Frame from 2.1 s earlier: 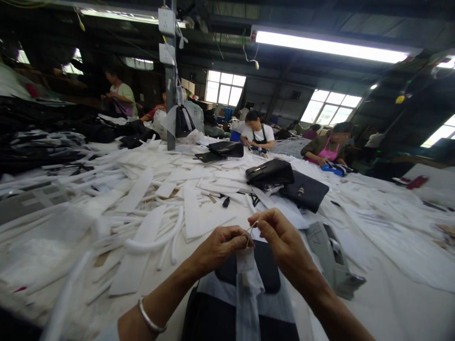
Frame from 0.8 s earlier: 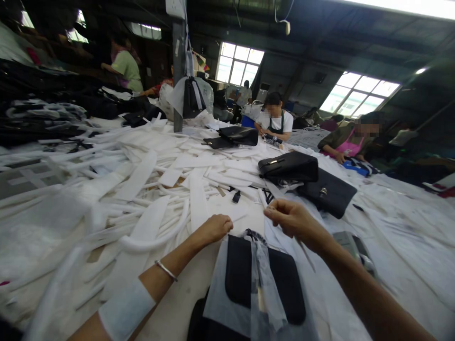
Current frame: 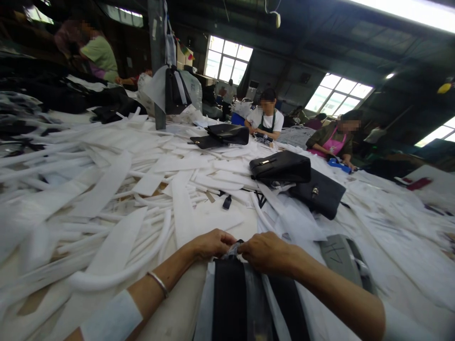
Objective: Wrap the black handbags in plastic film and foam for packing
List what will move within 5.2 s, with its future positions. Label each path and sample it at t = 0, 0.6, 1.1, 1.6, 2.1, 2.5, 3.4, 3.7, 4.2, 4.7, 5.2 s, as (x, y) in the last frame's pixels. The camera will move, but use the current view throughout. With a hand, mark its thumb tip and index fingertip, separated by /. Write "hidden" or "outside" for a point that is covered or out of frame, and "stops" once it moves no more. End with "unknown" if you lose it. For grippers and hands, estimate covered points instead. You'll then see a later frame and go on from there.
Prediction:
brown hang tag with string: hidden hidden hidden hidden hidden (280, 285) (262, 286) (253, 275) (243, 265) (232, 256) (224, 247)
left hand: (235, 256)/(240, 254) (238, 248)/(240, 243) (231, 245)/(234, 239) (238, 256)/(237, 256) (238, 253)/(233, 251) (237, 250)/(233, 250) (232, 249)/(230, 249) (229, 240)/(228, 241) (228, 236)/(224, 237) (228, 232)/(222, 233) (223, 230)/(220, 231)

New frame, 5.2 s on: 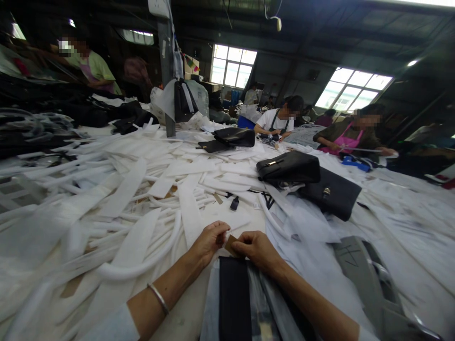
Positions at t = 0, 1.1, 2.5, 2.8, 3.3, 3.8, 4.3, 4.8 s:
black handbag with film strips: (255, 303) (254, 309) outside outside outside outside outside outside
left hand: (231, 229)/(228, 230) (224, 235)/(218, 240) outside outside outside outside outside outside
right hand: (234, 245)/(236, 252) (242, 239)/(235, 242) outside outside outside outside outside outside

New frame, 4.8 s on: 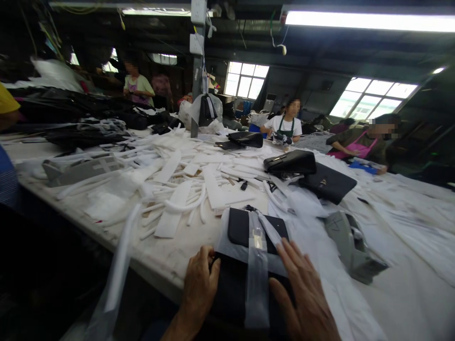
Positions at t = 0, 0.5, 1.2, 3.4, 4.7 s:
black handbag with film strips: (256, 270) (254, 256) (254, 250) (249, 242) (263, 260)
left hand: (215, 260)/(215, 258) (211, 262)/(214, 261) (210, 260)/(214, 258) (253, 240)/(266, 244) (219, 189)/(210, 187)
right hand: (273, 281)/(277, 248) (225, 257)/(213, 238) (221, 246)/(214, 227) (245, 238)/(239, 227) (228, 241)/(226, 226)

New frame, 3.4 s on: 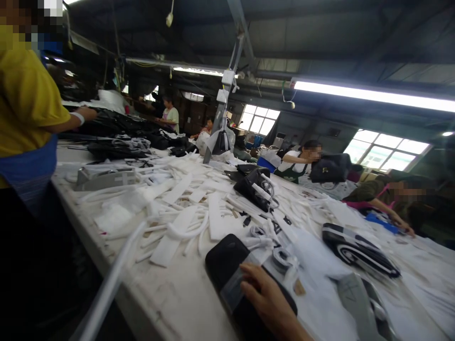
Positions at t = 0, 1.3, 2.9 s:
black handbag with film strips: (249, 289) (262, 322) (271, 310)
flat white foam strip: (215, 216) (221, 224) (365, 334)
left hand: (254, 289)/(268, 297) (224, 219)/(215, 215) (354, 302)/(361, 313)
right hand: (245, 283)/(240, 268) (226, 283)/(226, 264) outside

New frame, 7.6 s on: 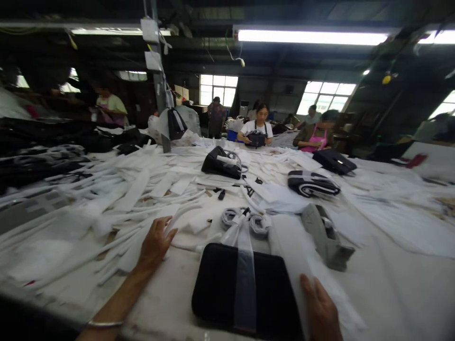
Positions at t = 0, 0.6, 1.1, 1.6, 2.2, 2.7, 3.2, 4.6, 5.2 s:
black handbag with film strips: (245, 289) (247, 290) (253, 278) (265, 271) (267, 274) (263, 278) (275, 270) (244, 274) (233, 272)
flat white foam strip: (293, 260) (310, 253) (322, 267) (323, 301) (330, 314) (331, 312) (331, 289) (270, 282) (269, 297)
left hand: (173, 228)/(172, 220) (285, 266)/(293, 263) (300, 272)/(290, 272) (296, 269)/(291, 269) (300, 267)/(296, 270) (298, 265)/(284, 268) (316, 278)/(287, 270) (290, 282)/(273, 275) (285, 262)/(271, 266)
right hand: (301, 275)/(299, 277) (317, 264)/(309, 265) (329, 264)/(324, 271) (328, 304)/(332, 305) (347, 332)/(332, 326) (340, 324)/(336, 317) (345, 283)/(333, 295) (266, 256)/(267, 257) (267, 269)/(262, 263)

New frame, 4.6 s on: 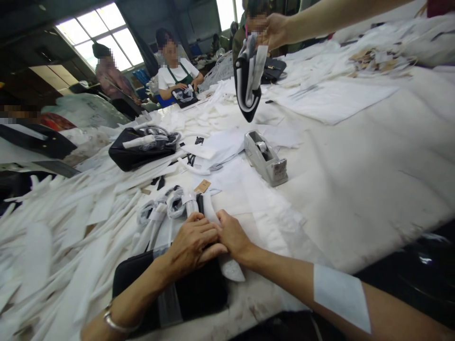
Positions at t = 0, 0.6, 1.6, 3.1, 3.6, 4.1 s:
black handbag with film strips: (171, 284) (162, 288) (160, 281) (152, 273) (166, 263) (170, 259)
flat white foam strip: (223, 246) (225, 260) hidden hidden hidden hidden
left hand: (226, 248)/(214, 247) (221, 227)/(217, 232) (217, 217)/(208, 231) (120, 259)/(122, 243) (152, 250)/(150, 233) (124, 265)/(119, 248)
right hand: (212, 224)/(214, 224) (217, 236)/(210, 234) (221, 260)/(219, 260) (183, 218)/(191, 198) unknown

